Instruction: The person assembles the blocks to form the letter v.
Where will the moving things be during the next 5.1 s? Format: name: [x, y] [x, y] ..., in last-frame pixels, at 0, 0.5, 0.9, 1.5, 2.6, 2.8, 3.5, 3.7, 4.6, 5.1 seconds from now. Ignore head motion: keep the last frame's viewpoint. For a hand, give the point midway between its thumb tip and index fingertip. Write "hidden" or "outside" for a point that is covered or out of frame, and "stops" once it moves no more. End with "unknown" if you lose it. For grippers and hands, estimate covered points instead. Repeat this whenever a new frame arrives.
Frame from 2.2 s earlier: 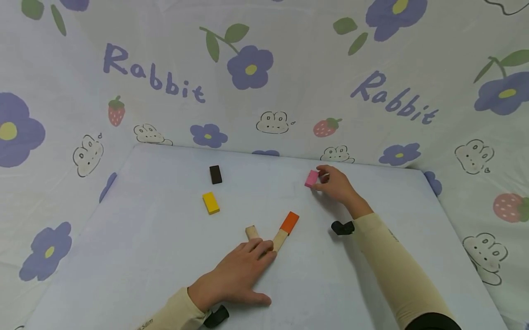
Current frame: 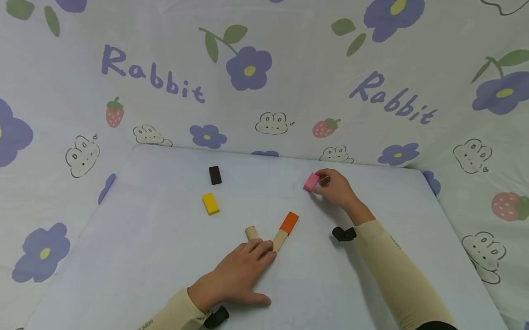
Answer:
pink block: [312, 182] [311, 184] [310, 185] [310, 186] [307, 189] [308, 190] [307, 192] [306, 193] [303, 196] [303, 198]
right hand: [314, 180] [314, 181] [313, 182] [314, 184] [311, 187] [311, 187] [310, 190] [309, 190] [307, 193] [306, 195]

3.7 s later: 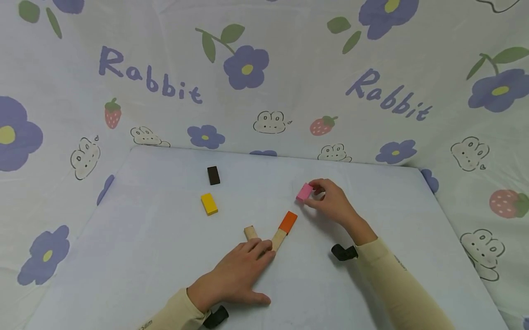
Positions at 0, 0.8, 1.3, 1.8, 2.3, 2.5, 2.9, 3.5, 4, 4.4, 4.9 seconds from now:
pink block: [305, 192] [302, 196] [302, 198] [300, 199] [299, 202] stops
right hand: [308, 190] [306, 193] [305, 195] [303, 197] [303, 199] stops

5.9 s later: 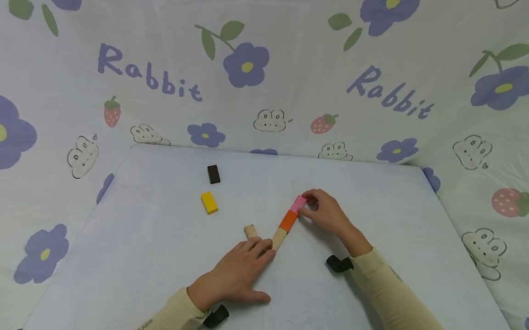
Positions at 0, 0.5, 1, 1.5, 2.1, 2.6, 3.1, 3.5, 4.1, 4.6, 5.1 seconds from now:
left hand: [278, 265] [279, 264] [279, 253] [248, 217] [227, 204] [225, 199] [227, 198] [226, 199] [223, 199] stops
right hand: [302, 200] [304, 198] [305, 201] [293, 224] [283, 241] [272, 252] [266, 255] stops

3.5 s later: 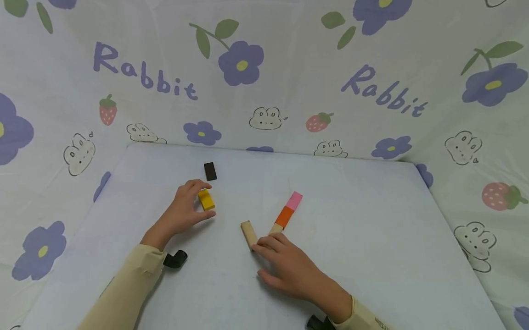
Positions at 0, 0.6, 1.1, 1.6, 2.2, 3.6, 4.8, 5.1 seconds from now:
yellow block: [207, 200] [207, 200] [207, 200] [207, 200] [207, 201] [218, 202] [228, 205] [230, 205]
left hand: [222, 197] [219, 197] [216, 195] [216, 196] [217, 197] [226, 198] [236, 202] [237, 202]

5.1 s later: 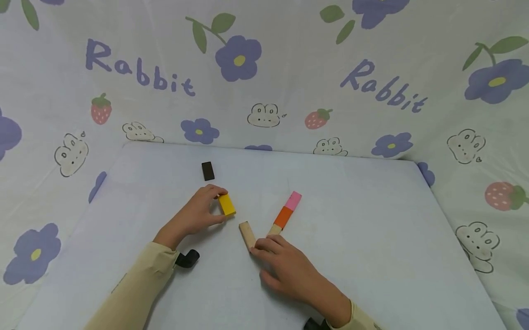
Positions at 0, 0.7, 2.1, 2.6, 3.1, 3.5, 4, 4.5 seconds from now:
yellow block: [227, 204] [231, 204] [238, 210] stops
left hand: [235, 202] [238, 201] [245, 207] stops

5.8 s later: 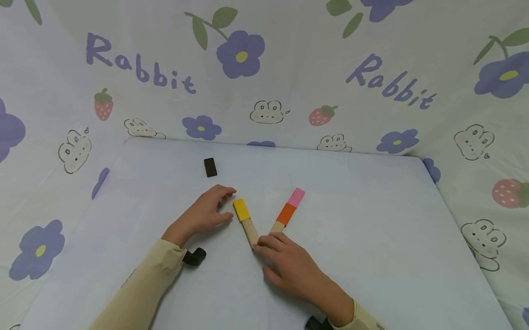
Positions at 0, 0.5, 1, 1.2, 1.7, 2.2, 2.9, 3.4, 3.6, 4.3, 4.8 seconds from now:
left hand: [242, 200] [238, 193] [235, 189] [232, 186] [225, 181] [221, 177] [217, 172] [217, 169] [218, 167] stops

